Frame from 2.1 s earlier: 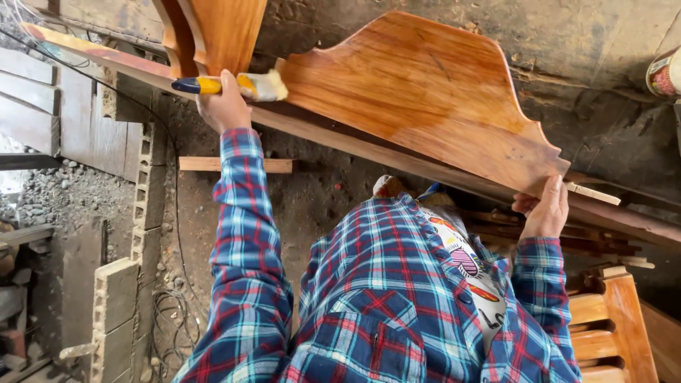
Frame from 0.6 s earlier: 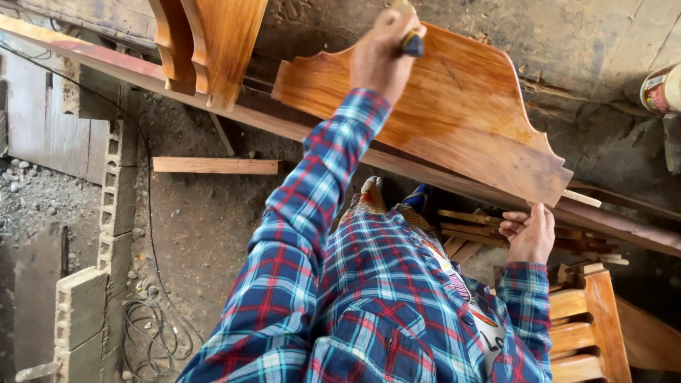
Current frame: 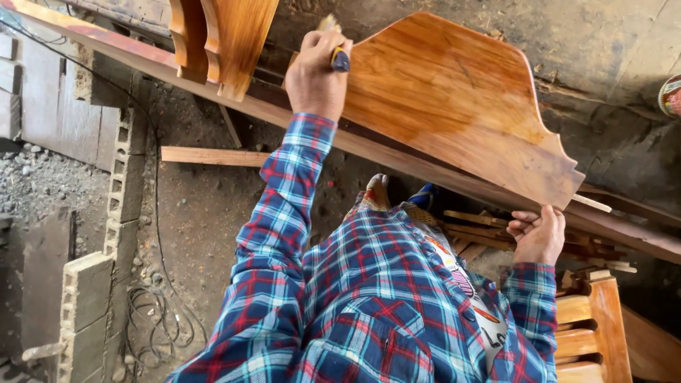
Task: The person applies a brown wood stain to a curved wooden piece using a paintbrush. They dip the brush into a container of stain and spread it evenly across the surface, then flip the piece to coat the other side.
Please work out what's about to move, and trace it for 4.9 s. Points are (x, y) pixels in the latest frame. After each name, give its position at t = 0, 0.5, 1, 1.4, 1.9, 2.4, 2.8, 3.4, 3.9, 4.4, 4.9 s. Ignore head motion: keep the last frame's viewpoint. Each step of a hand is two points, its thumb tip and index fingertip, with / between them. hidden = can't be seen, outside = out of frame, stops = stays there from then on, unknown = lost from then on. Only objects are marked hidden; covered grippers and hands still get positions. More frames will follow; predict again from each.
paintbrush with yellow and blue handle: (335, 45) (378, 83) (472, 169) (293, 92) (436, 165) (315, 66) (538, 177) (371, 69) (376, 110) (376, 127) (371, 141)
white plastic stain cup: (671, 97) (671, 97) (671, 97) (671, 97) (671, 97) (671, 97) (671, 97) (671, 97) (671, 97) outside outside
curved wooden panel: (438, 104) (437, 105) (438, 100) (441, 104) (443, 98) (459, 102) (460, 103) (455, 101) (450, 102) stops
left hand: (359, 52)/(361, 48) (386, 85)/(387, 75) (463, 175)/(479, 164) (304, 84)/(304, 88) (440, 168)/(440, 174) (327, 60)/(328, 66) (521, 185)/(552, 172) (380, 58)/(379, 63) (363, 104)/(364, 104) (366, 121)/(369, 120) (367, 137)/(365, 132)
right hand: (548, 210)/(543, 210) (547, 209)/(541, 208) (549, 205)/(542, 206) (558, 208)/(551, 208) (560, 203)/(561, 199) (555, 201)/(552, 198) (551, 204)/(548, 203) (539, 199)/(545, 193) (658, 157)/outside (667, 95)/outside (679, 93)/outside

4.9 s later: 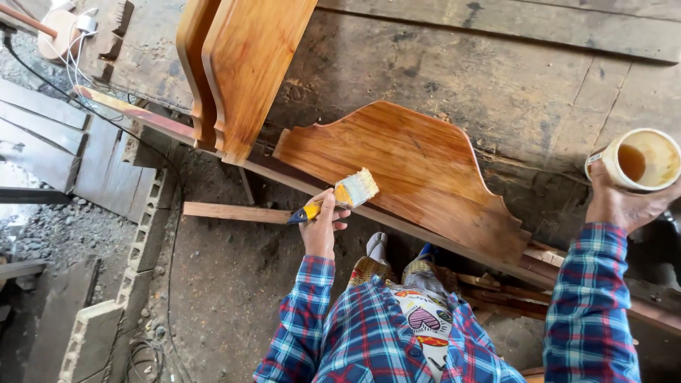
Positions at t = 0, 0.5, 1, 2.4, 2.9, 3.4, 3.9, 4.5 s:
paintbrush with yellow and blue handle: (335, 198) (352, 177) (394, 209) (377, 219) (371, 223) (374, 228) (373, 230) (370, 237)
white plastic stain cup: (638, 162) (555, 197) (460, 225) (427, 230) (420, 231) (417, 231) (417, 233) (420, 236)
left hand: (331, 195)/(332, 191) (345, 170)/(352, 169) (404, 202)/(403, 210) (389, 215)/(381, 219) (381, 219)/(378, 222) (388, 226)/(388, 233) (386, 228)/(381, 233) (383, 236)/(381, 241)
right hand: (597, 160)/(675, 165) (508, 202)/(584, 190) (419, 228)/(469, 208) (394, 246)/(428, 218) (388, 242)/(422, 218) (390, 244)/(428, 221) (392, 250)/(430, 225) (394, 248)/(433, 229)

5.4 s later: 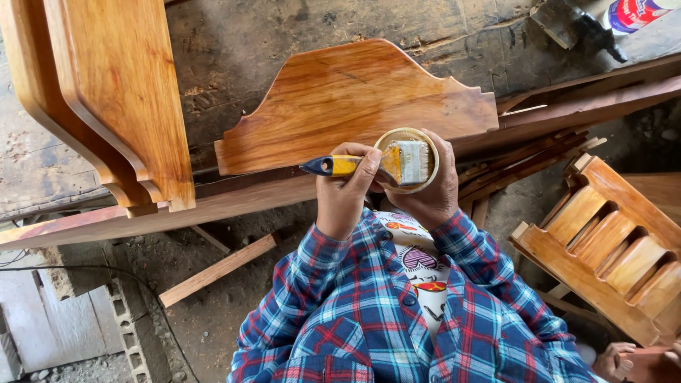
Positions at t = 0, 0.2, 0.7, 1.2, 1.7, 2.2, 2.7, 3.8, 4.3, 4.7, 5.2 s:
paintbrush with yellow and blue handle: (372, 165) (372, 163) (381, 150) (405, 152) (391, 150) (383, 157) (375, 154) (386, 163) (405, 170) (427, 154) (409, 124)
white plastic stain cup: (406, 161) (406, 162) (405, 165) (409, 171) (412, 167) (411, 163) (413, 163) (416, 166) (422, 165) (439, 161) (479, 121)
left hand: (379, 151)/(381, 156) (385, 152)/(384, 156) (391, 149)/(390, 135) (413, 164)/(409, 136) (409, 146)/(407, 129) (397, 147)/(395, 147) (392, 144)/(388, 145) (404, 156)/(405, 154) (412, 172)/(418, 165) (427, 166)/(441, 145) (411, 113)/(407, 118)
right hand: (390, 186)/(420, 133) (390, 178)/(418, 137) (389, 187)/(413, 140) (393, 187)/(416, 144) (391, 183)/(426, 140) (391, 184)/(427, 139) (397, 183)/(429, 138) (399, 189)/(437, 141) (404, 186)/(437, 142) (422, 182)/(451, 134) (448, 154)/(489, 93)

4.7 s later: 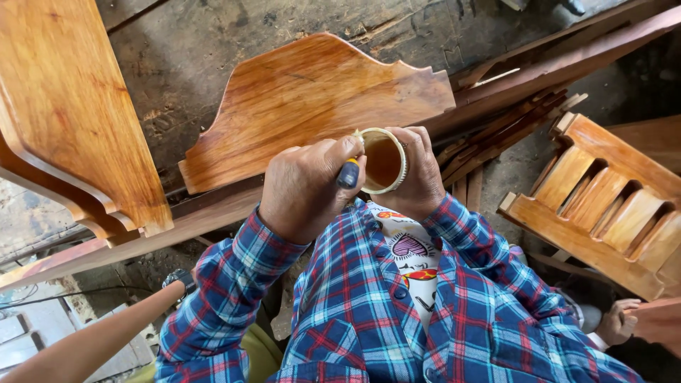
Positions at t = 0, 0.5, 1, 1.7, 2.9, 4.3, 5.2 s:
paintbrush with yellow and blue handle: (352, 163) (327, 136) (403, 139) (351, 89) (330, 147) (216, 117) (181, 133)
white plastic stain cup: (380, 161) (408, 119) (421, 95) (432, 27) outside stops
left hand: (356, 174)/(362, 152) (326, 126)/(326, 129) (412, 150)/(407, 146) (331, 99)/(335, 98) (322, 143)/(322, 142) (230, 104)/(229, 111) (186, 121)/(188, 121)
right hand: (372, 181)/(386, 133) (389, 152)/(414, 87) (401, 132)/(429, 64) (407, 64)/outside (441, 0)/outside (463, 75)/(461, 68) (451, 84)/(452, 78)

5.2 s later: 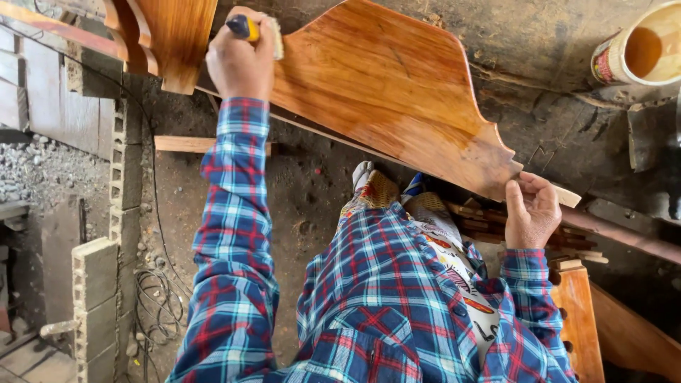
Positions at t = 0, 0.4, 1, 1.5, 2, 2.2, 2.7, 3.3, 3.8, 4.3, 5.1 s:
paintbrush with yellow and blue handle: (255, 32) (474, 124) (273, 55) (393, 123) (266, 68) (355, 101) (215, 67) (387, 170) (217, 54) (290, 81) (273, 30)
left hand: (268, 23)/(270, 26) (482, 121)/(483, 121) (285, 45)/(286, 53) (400, 124)/(401, 122) (281, 62)/(280, 62) (361, 101)/(363, 101) (225, 57)/(225, 62) (392, 176)/(394, 171) (233, 50)/(229, 49) (310, 84)/(307, 79) (289, 26)/(289, 28)
right hand: (515, 181)/(521, 177) (511, 182)/(521, 180) (507, 193)/(517, 187) (497, 201)/(514, 187) (496, 204)/(510, 189) (496, 205)/(511, 190) (494, 203)/(512, 189) (494, 198)/(513, 188) (493, 198)/(509, 182) (492, 196)/(504, 184) (492, 198)/(509, 189)

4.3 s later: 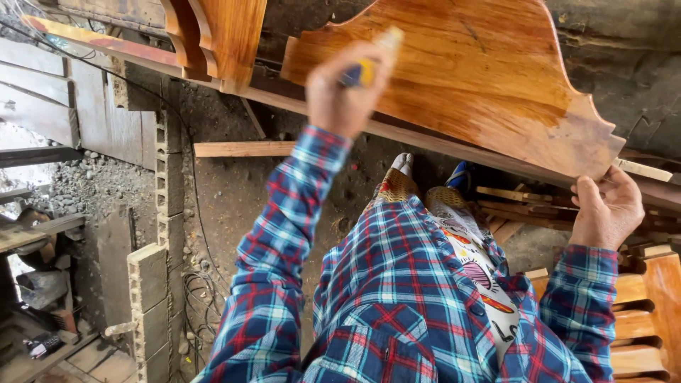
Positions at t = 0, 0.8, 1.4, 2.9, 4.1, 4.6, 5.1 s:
paintbrush with yellow and blue handle: (370, 64) (343, 14) (486, 47) (593, 87) (364, 60) (431, 125) (282, 62)
left hand: (391, 65)/(391, 59) (359, 7)/(360, 9) (502, 46)/(499, 46) (603, 87)/(593, 91) (378, 62)/(375, 56) (434, 132)/(441, 127) (290, 50)/(288, 54)

